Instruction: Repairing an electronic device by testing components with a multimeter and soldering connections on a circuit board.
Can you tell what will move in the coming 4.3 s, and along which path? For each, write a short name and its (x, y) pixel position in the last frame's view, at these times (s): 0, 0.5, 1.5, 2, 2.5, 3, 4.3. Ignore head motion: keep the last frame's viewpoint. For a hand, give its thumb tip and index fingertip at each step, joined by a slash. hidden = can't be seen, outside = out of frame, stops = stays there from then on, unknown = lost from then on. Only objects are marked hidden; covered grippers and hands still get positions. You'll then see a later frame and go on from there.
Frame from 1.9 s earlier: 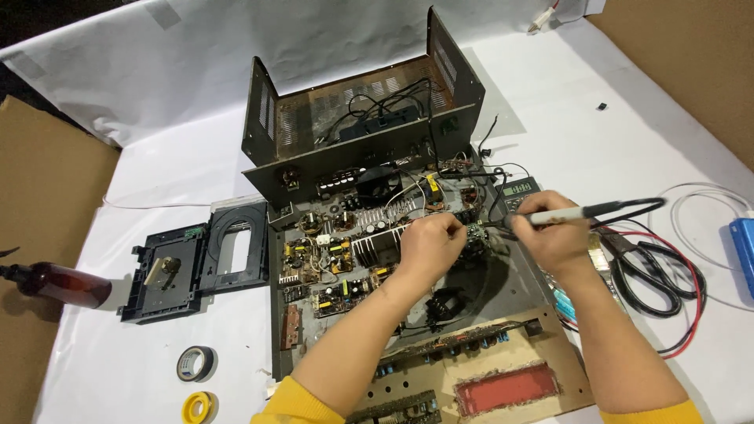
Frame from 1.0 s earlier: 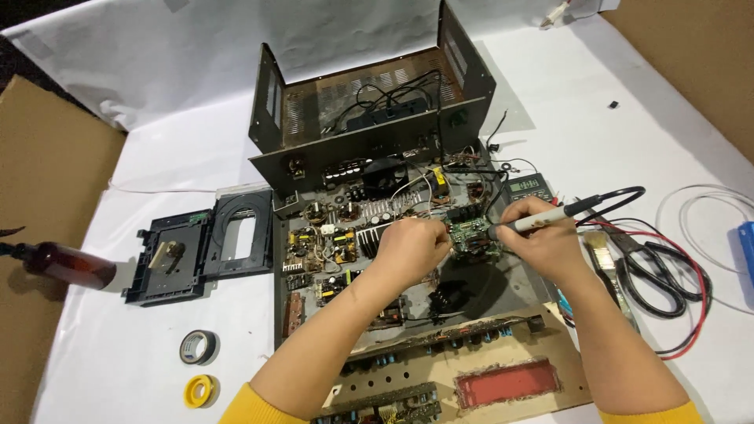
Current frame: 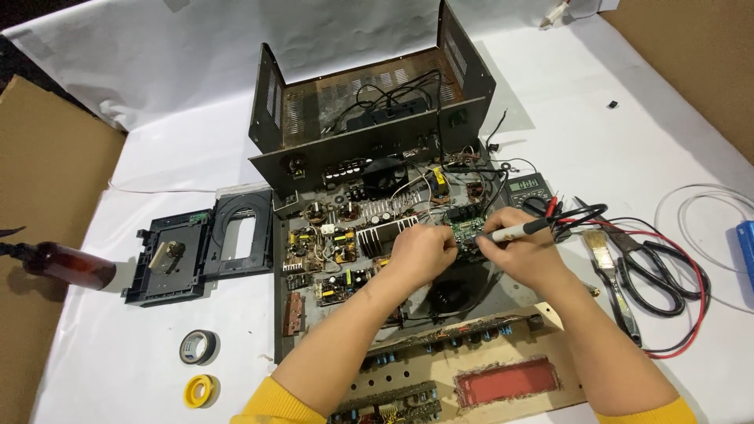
white soldering iron with black cord: (509, 233) (507, 234) (522, 230) (507, 230) (507, 231) (507, 232) (544, 223)
thin solder wire: hidden hidden (456, 229) hidden hidden hidden (426, 211)
left hand: (451, 251)/(448, 252) (450, 250)/(447, 251) (443, 234)/(444, 235) (444, 240)/(441, 242) (444, 237)/(441, 243) (443, 238)/(441, 243) (413, 209)/(416, 211)
right hand: (480, 238)/(488, 235) (479, 235)/(489, 236) (487, 225)/(499, 225) (476, 230)/(484, 226) (475, 230)/(485, 227) (477, 230)/(485, 228) (503, 241)/(513, 238)

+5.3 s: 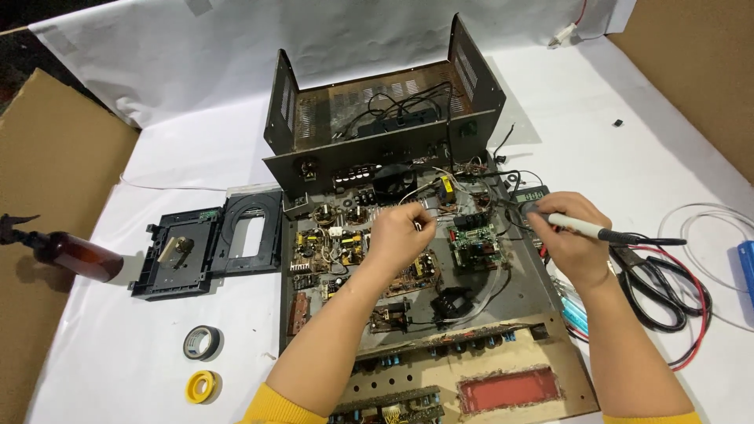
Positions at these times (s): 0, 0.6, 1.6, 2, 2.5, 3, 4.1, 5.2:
white soldering iron with black cord: (568, 223) (574, 219) (671, 226) (609, 211) (617, 204) (617, 188) (467, 179) (434, 215)
thin solder wire: (443, 220) (445, 218) hidden hidden hidden (392, 200) (360, 208) (339, 196)
left hand: (433, 225)/(432, 225) (433, 228)/(432, 228) (474, 226)/(483, 236) (480, 223)/(489, 231) (495, 227)/(483, 228) (385, 200)/(374, 210) (355, 209)/(348, 213) (334, 199)/(329, 203)
right hand: (529, 210)/(537, 213) (534, 211)/(545, 208) (611, 223)/(620, 221) (569, 206)/(575, 204) (586, 199)/(595, 199) (578, 186)/(590, 190) (436, 196)/(444, 188) (451, 216)/(447, 217)

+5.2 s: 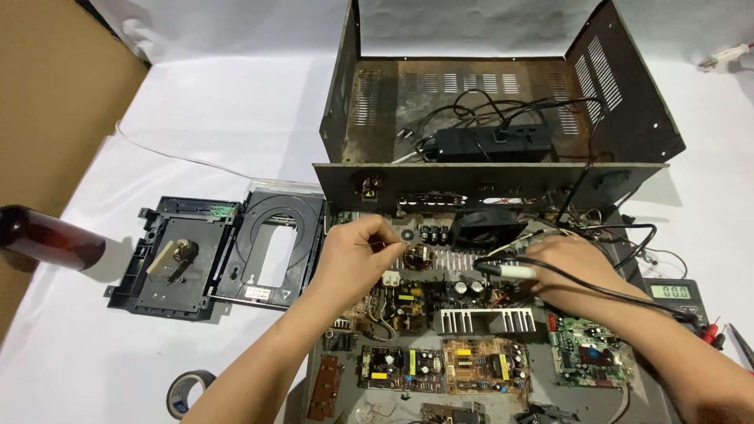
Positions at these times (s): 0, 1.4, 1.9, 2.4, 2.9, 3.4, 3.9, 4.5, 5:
white soldering iron with black cord: (514, 272) (520, 246) (525, 243) (541, 244) (528, 247) (613, 261) (622, 258) (612, 278) (577, 281)
thin solder wire: (412, 245) hidden hidden hidden hidden hidden hidden (496, 253) (527, 254)
left hand: (403, 247)/(397, 253) (467, 271)/(471, 269) (472, 302)/(458, 282) (468, 296)/(460, 286) (463, 283)/(457, 279) (466, 293)/(455, 285) (457, 240)/(475, 233) (485, 261)/(487, 244) (521, 256)/(507, 266)
right hand: (537, 281)/(531, 279) (524, 253)/(525, 254) (520, 254)/(524, 253) (528, 251)/(538, 253) (532, 252)/(533, 255) (559, 247)/(551, 259) (564, 274)/(565, 257) (555, 274)/(553, 276) (521, 273)/(515, 272)

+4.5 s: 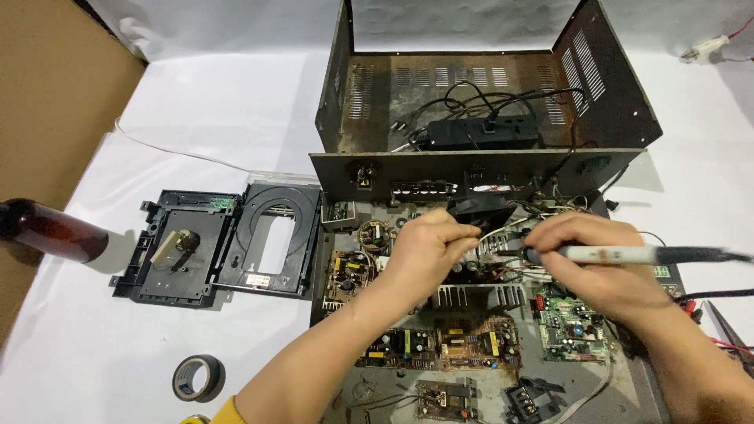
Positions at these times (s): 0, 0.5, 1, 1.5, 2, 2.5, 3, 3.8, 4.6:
white soldering iron with black cord: (591, 254) (560, 257) (631, 301) (687, 273) (624, 277) (603, 271) (609, 266) outside outside
thin solder wire: (485, 237) (512, 232) (515, 251) (456, 246) (464, 248) hidden hidden (748, 239) outside
left hand: (476, 244)/(477, 228) (506, 234)/(493, 243) (499, 227)/(475, 233) (443, 244)/(436, 243) (454, 246)/(440, 254) (443, 259)/(436, 268) (567, 296)/(552, 288) (506, 286)/(489, 288) (476, 282)/(497, 297)
right hand: (540, 252)/(538, 255) (508, 252)/(503, 252) (547, 267)/(542, 265) (593, 241)/(598, 248) (557, 262)/(548, 261) (549, 243)/(545, 246) (556, 270)/(549, 246) (684, 254)/(689, 263) (702, 269)/(702, 277)

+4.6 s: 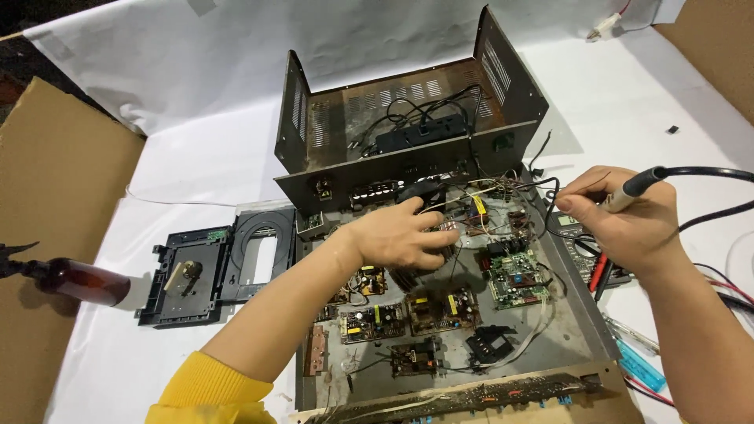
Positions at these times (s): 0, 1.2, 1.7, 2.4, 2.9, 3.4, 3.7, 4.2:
white soldering iron with black cord: (619, 200) (637, 198) (702, 180) (692, 184) (677, 182) (665, 186) (650, 189) (584, 207)
thin solder wire: (598, 180) (617, 177) (644, 158) (634, 165) (652, 160) (644, 163) (629, 167) (566, 189)
circuit board with finned aluminium heatsink: (426, 258) (448, 243) (465, 177) (441, 236) (445, 244) (435, 239) (441, 248) (441, 246)
left hand: (421, 253)/(438, 261) (429, 222)/(433, 224) (426, 167)/(442, 149) (431, 241)/(425, 235) (415, 231)/(421, 240) (418, 233)/(414, 242) (411, 237)/(413, 249) (414, 237)/(412, 251)
right hand: (561, 198)/(565, 204) (577, 188)/(581, 192) (655, 143)/(656, 174) (644, 145)/(647, 169) (619, 156)/(626, 176) (605, 163)/(611, 181) (592, 168)/(599, 183) (531, 196)/(535, 202)

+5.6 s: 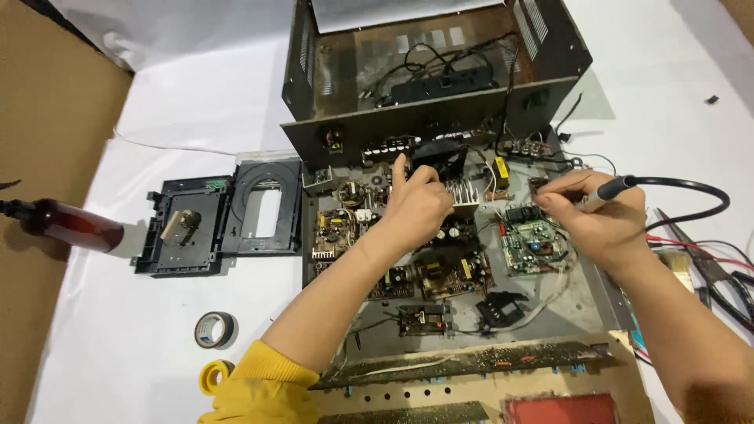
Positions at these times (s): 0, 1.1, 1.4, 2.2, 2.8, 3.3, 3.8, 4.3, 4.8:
white soldering iron with black cord: (593, 201) (558, 178) (532, 167) (450, 224) (500, 184) (502, 209) (497, 220) (504, 224) (565, 204)
circuit board with finned aluminium heatsink: (457, 212) (446, 215) (446, 207) (427, 123) (413, 91) (444, 166) (441, 202) stops
left hand: (442, 204)/(433, 216) (440, 209)/(423, 219) (424, 198)/(419, 194) (404, 121)/(400, 121) (393, 100)/(390, 98) (431, 159)/(427, 162) (434, 197)/(427, 194) (440, 195)/(432, 192) (442, 194)/(418, 207)
right hand: (539, 194)/(549, 209) (525, 183)/(522, 187) (503, 176)/(517, 193) (469, 236)/(471, 238) (488, 226)/(497, 221) (508, 237)/(517, 231) (506, 245)/(514, 237) (510, 246)/(514, 241) (542, 230)/(560, 230)

